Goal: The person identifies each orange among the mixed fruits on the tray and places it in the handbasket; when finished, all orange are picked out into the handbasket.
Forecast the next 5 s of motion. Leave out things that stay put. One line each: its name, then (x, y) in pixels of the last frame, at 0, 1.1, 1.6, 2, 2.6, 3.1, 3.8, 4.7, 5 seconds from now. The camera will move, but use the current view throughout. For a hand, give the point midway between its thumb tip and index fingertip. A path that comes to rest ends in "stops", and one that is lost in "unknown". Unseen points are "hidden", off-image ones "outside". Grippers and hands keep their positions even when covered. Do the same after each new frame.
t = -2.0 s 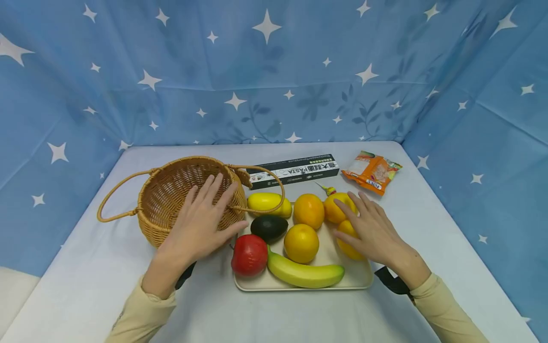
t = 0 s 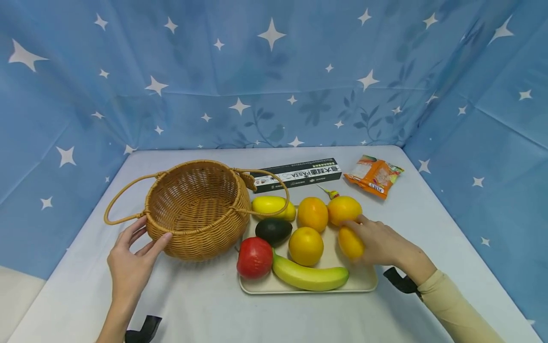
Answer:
orange: (352, 243) (238, 184) (183, 193) (177, 208) (177, 222) (186, 226) stops
right hand: (349, 243) (235, 191) (182, 200) (174, 215) (167, 226) (180, 232) (188, 219) (313, 190) (329, 197)

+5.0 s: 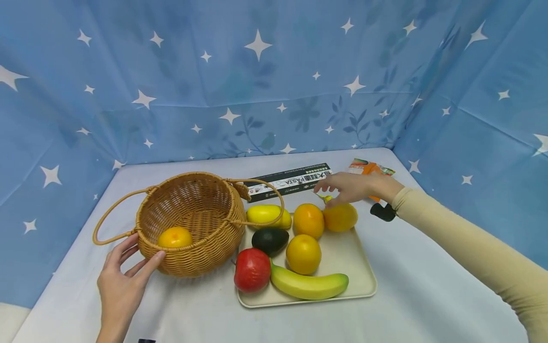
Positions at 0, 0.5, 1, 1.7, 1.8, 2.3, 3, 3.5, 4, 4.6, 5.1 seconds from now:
orange: (340, 216) (339, 217) (337, 219) (337, 220) (336, 220) (337, 217) (315, 191) (255, 184) (201, 190) (181, 204) (186, 212)
right hand: (324, 201) (337, 216) (335, 224) (335, 227) (335, 227) (337, 221) (314, 197) (254, 191) (202, 198) (177, 212) (179, 217)

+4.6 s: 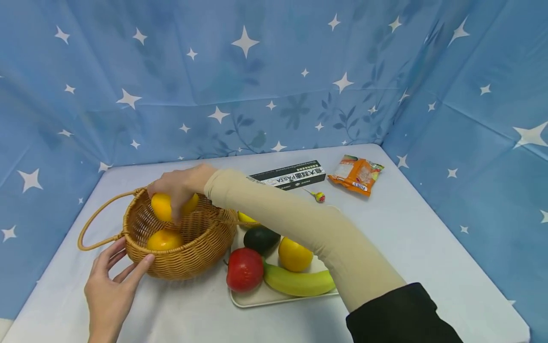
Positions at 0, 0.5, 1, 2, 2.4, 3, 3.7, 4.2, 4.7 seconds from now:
orange: (170, 205) (175, 213) (182, 222) (206, 222) stops
right hand: (166, 214) (168, 219) (178, 228) (174, 224) (195, 207) (247, 196) (300, 207) (302, 223) (298, 233)

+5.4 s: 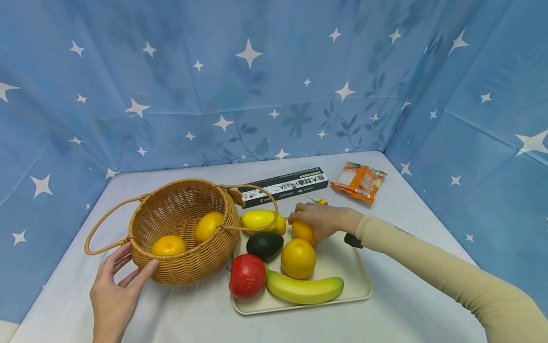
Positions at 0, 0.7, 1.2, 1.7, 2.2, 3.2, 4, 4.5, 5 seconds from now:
orange: (303, 229) (293, 198) (241, 192) (194, 207) (180, 212) (181, 222) stops
right hand: (303, 237) (291, 206) (240, 201) (193, 216) (179, 221) (173, 228) (177, 230) (178, 218) (219, 207)

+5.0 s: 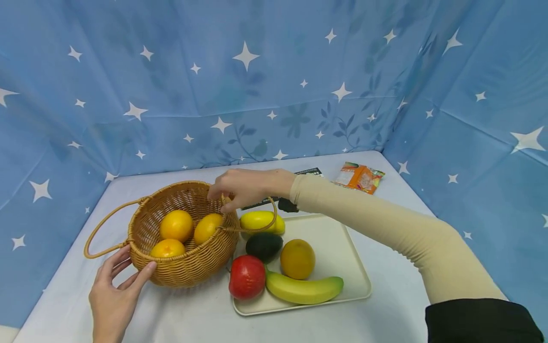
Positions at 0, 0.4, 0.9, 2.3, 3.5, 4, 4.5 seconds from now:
orange: (297, 259) (297, 259) (297, 259) (296, 262) (206, 204) (187, 222) (180, 228)
right hand: (217, 208) (257, 218) (293, 249) (296, 270) (205, 213) (187, 230) (179, 236)

